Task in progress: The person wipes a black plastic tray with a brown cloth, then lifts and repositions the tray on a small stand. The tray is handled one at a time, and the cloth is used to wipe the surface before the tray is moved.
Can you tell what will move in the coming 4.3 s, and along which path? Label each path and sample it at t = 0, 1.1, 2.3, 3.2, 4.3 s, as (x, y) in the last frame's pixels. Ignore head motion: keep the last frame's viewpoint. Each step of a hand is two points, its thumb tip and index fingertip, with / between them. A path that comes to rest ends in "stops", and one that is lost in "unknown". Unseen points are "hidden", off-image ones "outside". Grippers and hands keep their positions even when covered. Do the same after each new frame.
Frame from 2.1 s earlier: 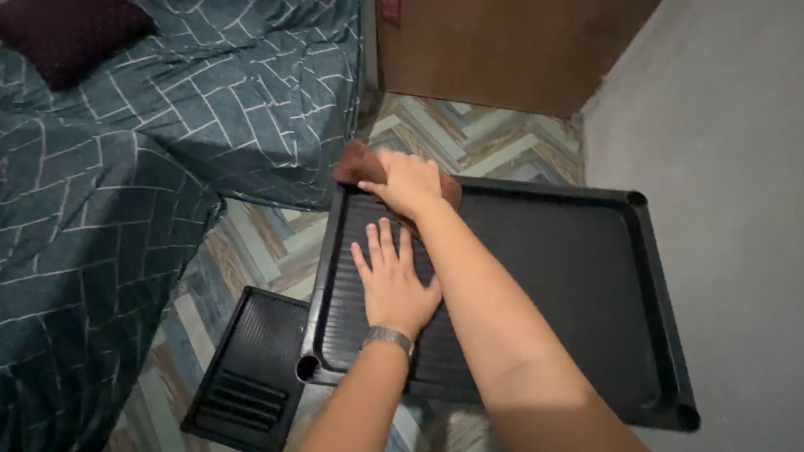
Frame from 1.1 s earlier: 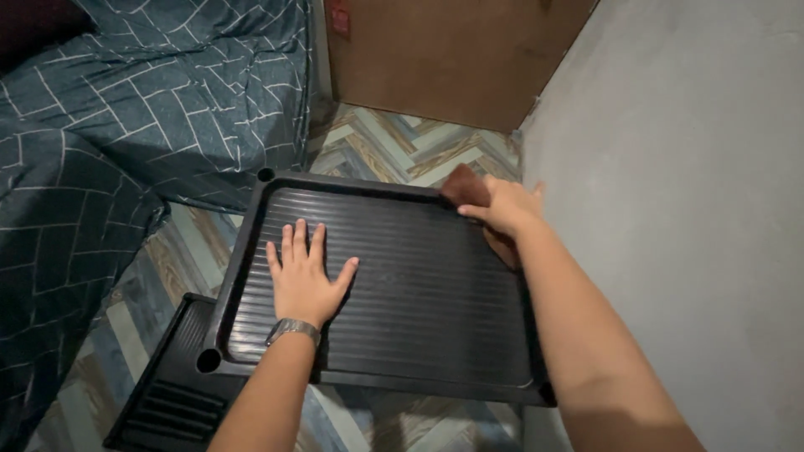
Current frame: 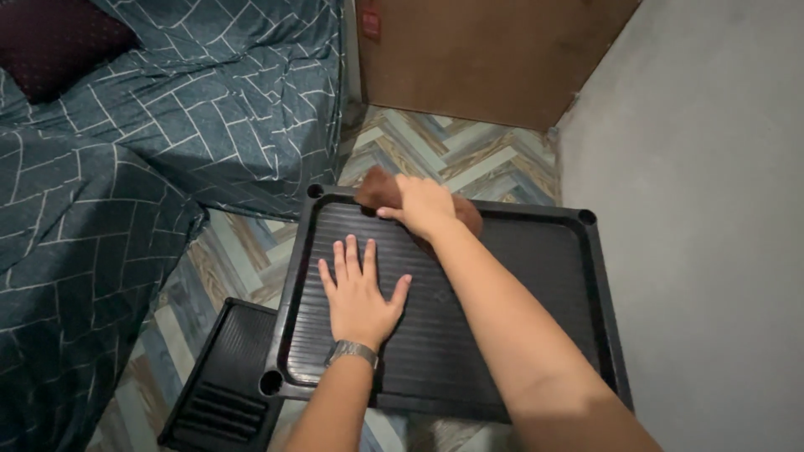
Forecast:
brown cloth: (412, 203) (477, 213) (572, 241) (583, 311) (575, 337)
left hand: (406, 276)/(366, 241) (402, 275)/(365, 239) (400, 270)/(366, 234) (405, 265)/(369, 228) (449, 286)/(408, 250)
right hand: (378, 215)/(400, 186) (451, 221)/(472, 198) (568, 235)/(594, 231) (576, 306)/(594, 307) (573, 335)/(602, 341)

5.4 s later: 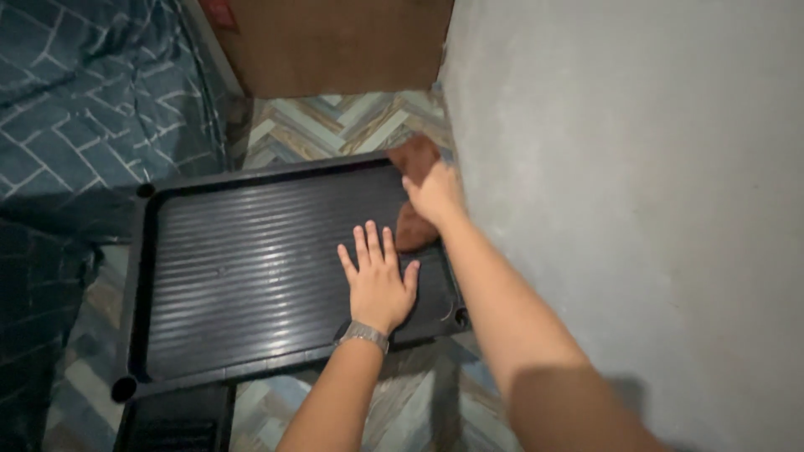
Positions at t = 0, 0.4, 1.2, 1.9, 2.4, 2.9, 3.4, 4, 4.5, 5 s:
brown cloth: (416, 191) (413, 182) (432, 253) (437, 267) (416, 206) (410, 180) (422, 206) (436, 266) (436, 272) (421, 221)
right hand: (402, 176)/(439, 153) (409, 167)/(431, 150) (432, 250)/(450, 232) (441, 261)/(465, 250) (414, 191)/(437, 179) (406, 166)/(430, 152) (419, 200)/(445, 180) (435, 272)/(458, 246) (436, 270)/(466, 255) (413, 203)/(444, 180)

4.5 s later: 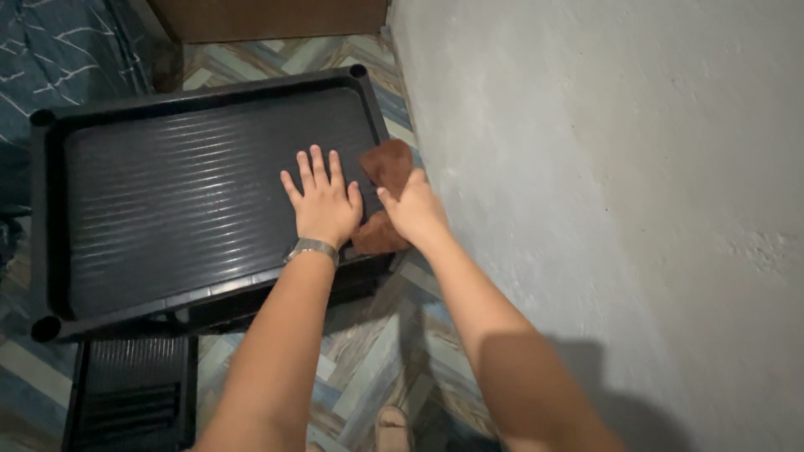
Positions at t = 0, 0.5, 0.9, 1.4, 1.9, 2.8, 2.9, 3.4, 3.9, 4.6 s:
brown cloth: (384, 196) (368, 151) (362, 122) (359, 126) (381, 178) (395, 220) (394, 220) (404, 223) (394, 225) (381, 236)
left hand: (353, 186)/(331, 153) (352, 197)/(330, 157) (358, 188)/(333, 155) (357, 187)/(334, 155) (358, 188)/(337, 160) (364, 182)/(341, 149) (365, 182)/(342, 148) (369, 192)/(357, 150) (243, 217)/(242, 194) (165, 262)/(95, 234)
right hand: (383, 191)/(413, 178) (357, 131)/(388, 108) (350, 105)/(378, 66) (360, 131)/(356, 87) (371, 175)/(376, 152) (381, 238)/(404, 220) (380, 253)/(404, 221) (363, 259)/(385, 224) (356, 255)/(367, 222) (332, 264)/(355, 219)

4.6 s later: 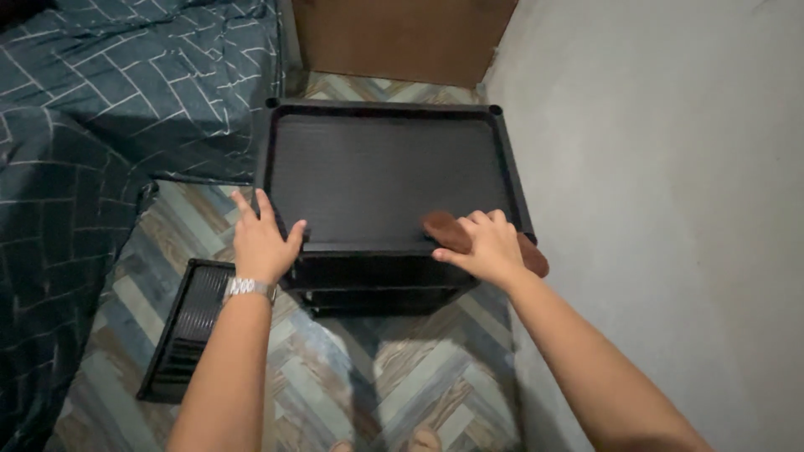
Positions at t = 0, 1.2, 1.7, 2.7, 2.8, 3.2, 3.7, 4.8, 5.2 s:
brown cloth: (482, 244) (350, 250) (385, 243) (478, 244) (450, 245) (354, 245) (341, 255) (488, 248) (434, 254)
left hand: (300, 227)/(257, 193) (285, 199)/(258, 194) (289, 206)/(244, 188) (280, 204)/(241, 192) (282, 206)/(241, 194) (281, 199)/(248, 191) (286, 198)/(248, 190) (288, 204)/(244, 188) (279, 200)/(242, 190)
right hand: (436, 257)/(460, 225) (300, 265)/(304, 244) (351, 267)/(367, 231) (445, 270)/(465, 229) (417, 274)/(438, 233) (318, 276)/(334, 229) (297, 265)/(299, 235) (466, 244)/(481, 229) (411, 242)/(424, 230)

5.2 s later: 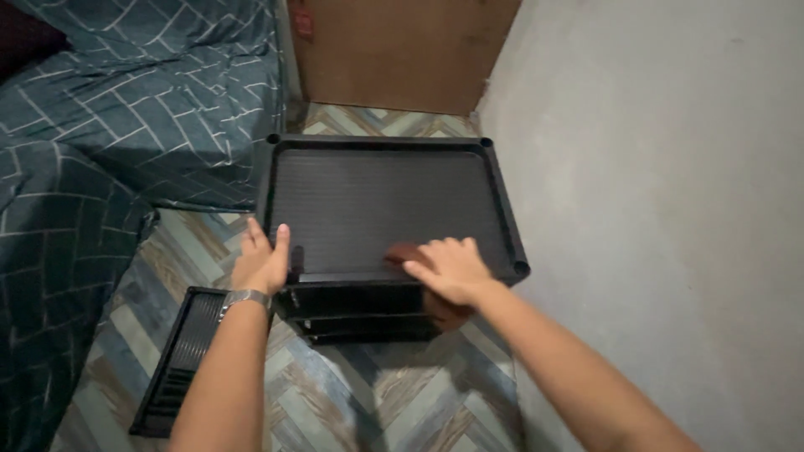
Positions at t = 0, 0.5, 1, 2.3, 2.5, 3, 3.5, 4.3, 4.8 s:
brown cloth: (432, 280) (323, 291) (321, 242) (466, 192) (436, 192) (345, 202) (329, 221) (460, 217) (479, 222)
left hand: (283, 227)/(247, 217) (269, 226)/(256, 225) (290, 194)/(263, 189) (282, 210)/(259, 194) (280, 203)/(262, 194) (277, 200)/(269, 199) (280, 203)/(264, 202) (279, 200)/(263, 199) (287, 196)/(273, 199)
right hand: (409, 268)/(422, 257) (295, 272)/(304, 257) (300, 238)/(292, 202) (454, 178)/(465, 155) (421, 178)/(434, 155) (319, 190)/(324, 162) (308, 213)/(306, 183) (442, 203)/(451, 178) (468, 212)/(476, 188)

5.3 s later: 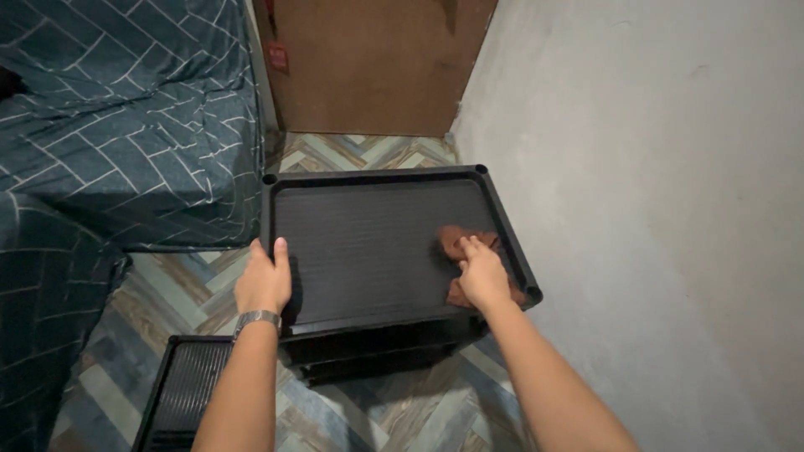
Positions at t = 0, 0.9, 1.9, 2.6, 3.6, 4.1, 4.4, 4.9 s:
brown cloth: (475, 267) (468, 288) (447, 377) (421, 337) (406, 344) (412, 346) stops
left hand: (279, 240)/(259, 239) (302, 279)/(264, 255) (406, 384)/(394, 344) (370, 351)/(352, 324) (371, 349)/(352, 326) (370, 368)/(347, 339) (366, 377)/(342, 346) (298, 362)/(295, 331)
right hand: (463, 263)/(465, 239) (479, 266)/(467, 257) (457, 361)/(438, 351) (424, 299)/(422, 288) (406, 345)/(409, 317) (382, 359)/(386, 333) (368, 378)/(360, 345) (314, 366)/(302, 329)

